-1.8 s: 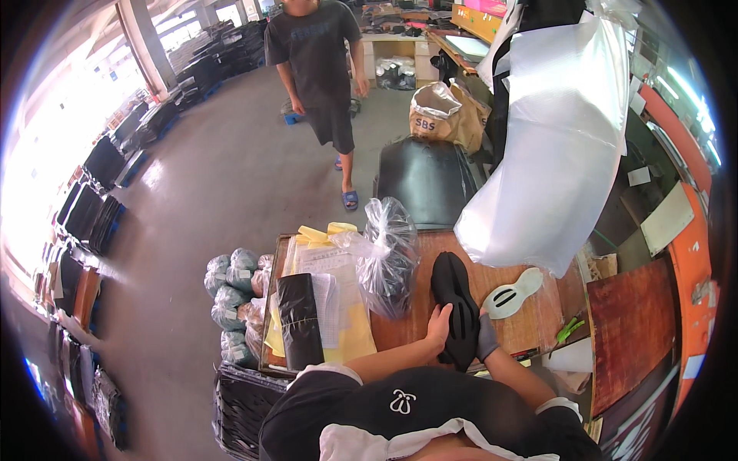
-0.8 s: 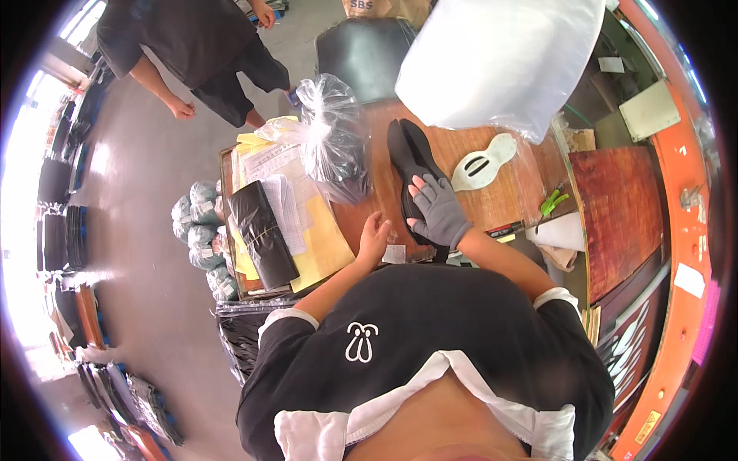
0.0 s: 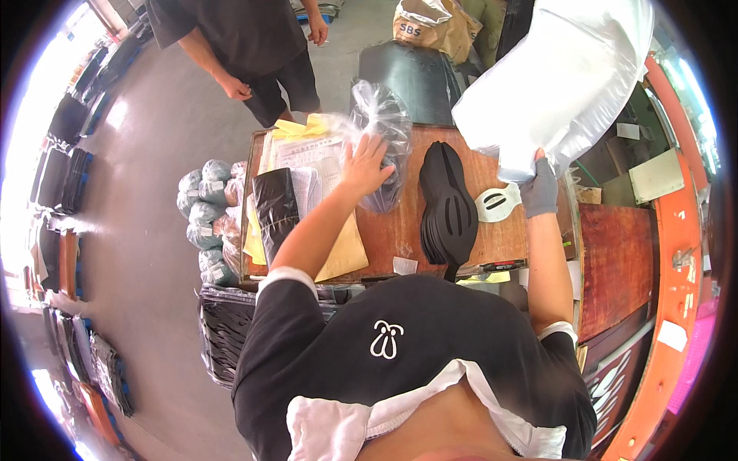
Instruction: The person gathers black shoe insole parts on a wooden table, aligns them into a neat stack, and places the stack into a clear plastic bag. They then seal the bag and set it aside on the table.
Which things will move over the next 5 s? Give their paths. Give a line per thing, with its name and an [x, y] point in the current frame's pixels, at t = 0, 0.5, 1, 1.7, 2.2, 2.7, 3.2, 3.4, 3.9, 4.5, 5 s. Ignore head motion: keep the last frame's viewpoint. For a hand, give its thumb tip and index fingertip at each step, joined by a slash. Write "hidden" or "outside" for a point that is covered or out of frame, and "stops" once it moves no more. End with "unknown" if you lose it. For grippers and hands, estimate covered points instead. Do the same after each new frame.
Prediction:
clear plastic bag: [559, 86] [578, 124] [590, 152] [562, 95] [572, 109] [561, 182] [526, 315] [502, 320] [444, 231] [406, 199] [462, 196]
left hand: [392, 166]/[387, 138] [406, 160]/[397, 134] [512, 205]/[499, 174] [501, 187]/[506, 176] [484, 227]/[479, 221] [541, 251]/[546, 251] [516, 346]/[535, 321] [499, 327]/[520, 298] [431, 183]/[439, 122] [450, 192]/[439, 196] [379, 211]/[349, 153]
right hand: [544, 151]/[532, 144] [559, 201]/[549, 210] [538, 230]/[529, 239] [541, 203]/[535, 196] [524, 250]/[532, 250] [480, 320]/[485, 305] [586, 290]/[569, 245] [576, 303]/[540, 272] [543, 244]/[545, 213] [505, 182]/[500, 180] [577, 174]/[560, 180]

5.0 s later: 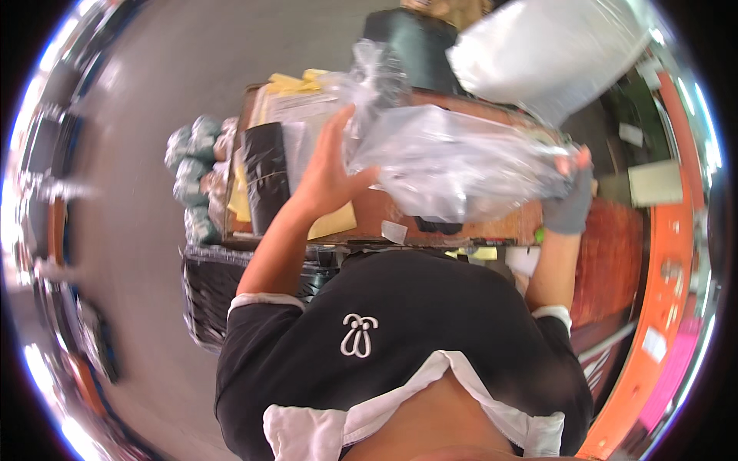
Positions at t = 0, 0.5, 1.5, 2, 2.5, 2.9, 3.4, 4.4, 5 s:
clear plastic bag: [461, 164] [441, 170] [429, 182] [443, 204] [455, 193] [448, 187] [467, 187] [438, 176] [435, 182]
left hand: [374, 168]/[346, 105] [397, 149]/[412, 127] [378, 143]/[378, 123] [371, 158]/[375, 134] [390, 175]/[386, 161] [381, 133]/[383, 128] [385, 158]/[385, 148] [450, 106]/[447, 103] [392, 85]/[397, 63]
right hand: [584, 159]/[566, 161] [507, 193]/[514, 180] [478, 261]/[476, 243] [495, 243]/[493, 220] [514, 218]/[522, 205] [493, 246]/[503, 223] [529, 230]/[532, 209] [469, 236]/[454, 227] [473, 234]/[457, 228]

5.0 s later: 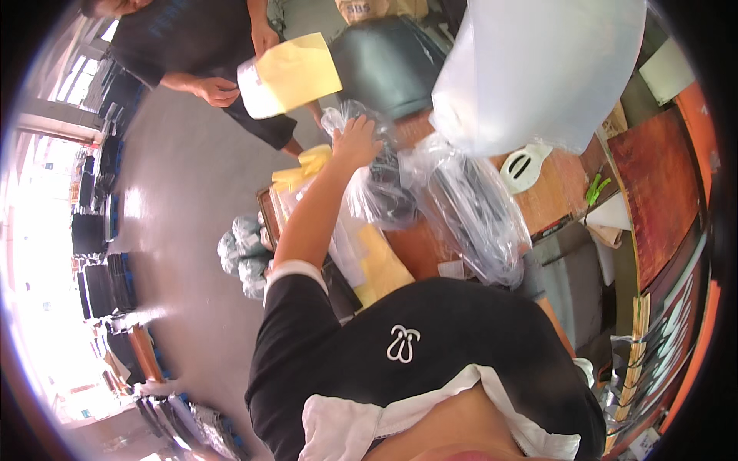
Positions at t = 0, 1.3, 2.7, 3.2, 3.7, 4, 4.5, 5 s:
stack of black insoles: [473, 211] [473, 211] [488, 204] [468, 206] stops
clear plastic bag: [467, 210] [462, 208] [467, 200] [456, 204] [461, 205] [457, 201] [454, 207] [450, 211]
left hand: [379, 137]/[371, 112] [429, 117]/[426, 110] [431, 185]/[431, 194] [420, 195]/[421, 197] [416, 165]/[401, 150] [412, 129]/[406, 131] [425, 107]/[418, 107] [414, 128]/[407, 130]
right hand: [522, 245]/[506, 244] [507, 246]/[495, 252] [489, 272]/[502, 254] [488, 272]/[492, 262] [498, 267]/[505, 248] [498, 238]/[497, 234] [498, 234]/[498, 237] [502, 234]/[506, 236]

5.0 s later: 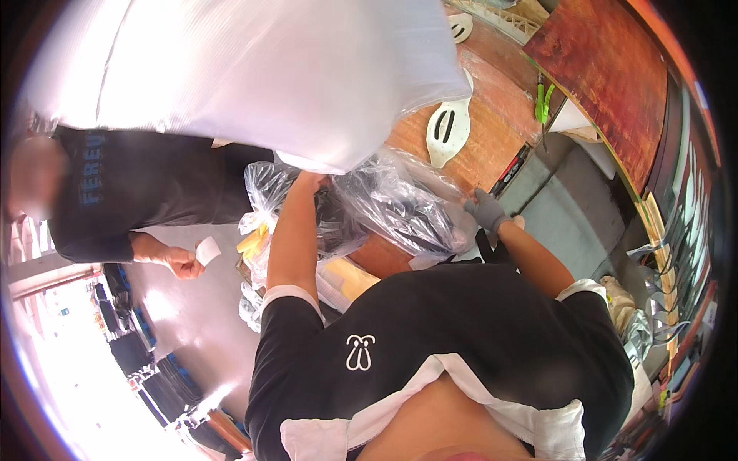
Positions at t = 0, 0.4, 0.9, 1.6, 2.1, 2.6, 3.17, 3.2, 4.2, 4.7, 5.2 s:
left hand: [326, 146]/[323, 150] [334, 146]/[325, 150] [339, 149]/[329, 145] [328, 163]/[326, 164] [370, 159]/[349, 143] [289, 196]/[266, 190] [301, 214]/[278, 209] stops
right hand: [462, 200]/[470, 198] [462, 215]/[465, 213] [450, 215]/[457, 195] [427, 243]/[419, 229] [449, 246]/[440, 236] [460, 248]/[455, 227] [461, 247]/[457, 225] [461, 248]/[457, 226] [459, 249]/[458, 233] stops

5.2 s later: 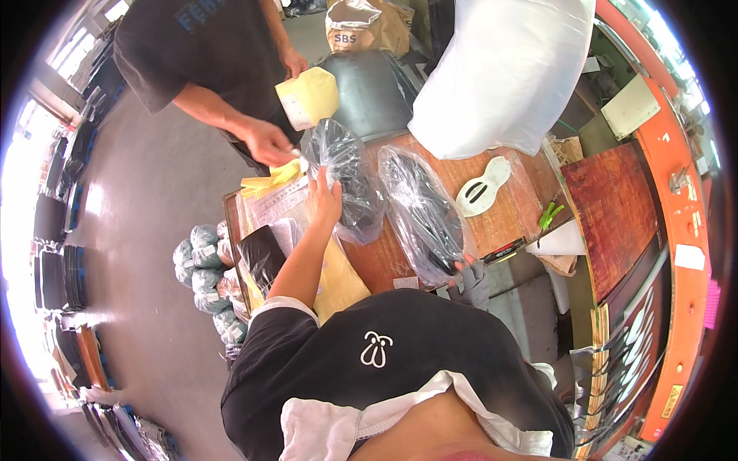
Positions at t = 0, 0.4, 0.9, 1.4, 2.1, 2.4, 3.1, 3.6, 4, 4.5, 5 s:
right hand: [449, 283]/[458, 266] [450, 282]/[457, 265] [452, 282]/[458, 265] [456, 281]/[461, 263] [454, 279]/[459, 260] [456, 278]/[461, 260] [458, 277]/[461, 258] [471, 255]/[478, 246] [461, 254]/[460, 259] [462, 274]/[467, 279] [454, 273]/[455, 264]

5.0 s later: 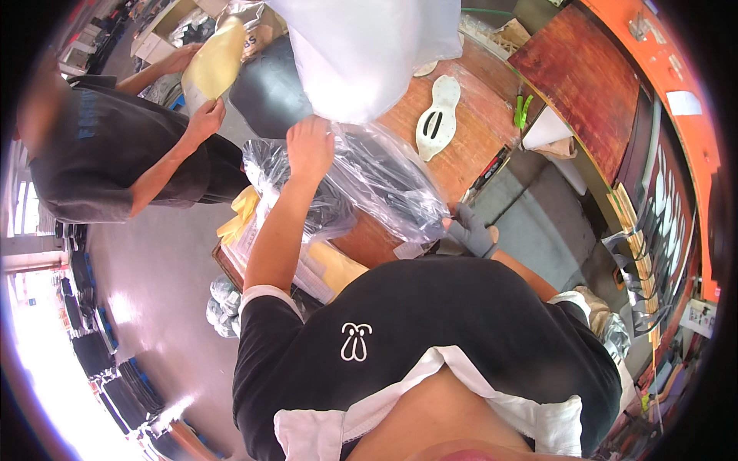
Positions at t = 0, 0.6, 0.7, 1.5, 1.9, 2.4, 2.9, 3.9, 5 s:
clear plastic bag: [385, 181] [387, 184] [386, 187] [388, 186] [384, 181] [386, 179] [379, 177] [367, 178] [386, 182]
left hand: [332, 139]/[326, 121] [363, 147]/[351, 130] [363, 147]/[350, 130] [366, 147]/[354, 131] [371, 148]/[357, 131] [375, 146]/[360, 127] [358, 124]/[353, 119] [330, 127]/[314, 113] [360, 147]/[340, 128]
right hand: [444, 221]/[444, 208] [442, 205]/[443, 210] [437, 202]/[438, 208] [440, 188]/[439, 197] [434, 187]/[437, 185] [416, 183]/[422, 154] [398, 210]/[397, 178] [399, 212]/[398, 180] [440, 224]/[446, 218]

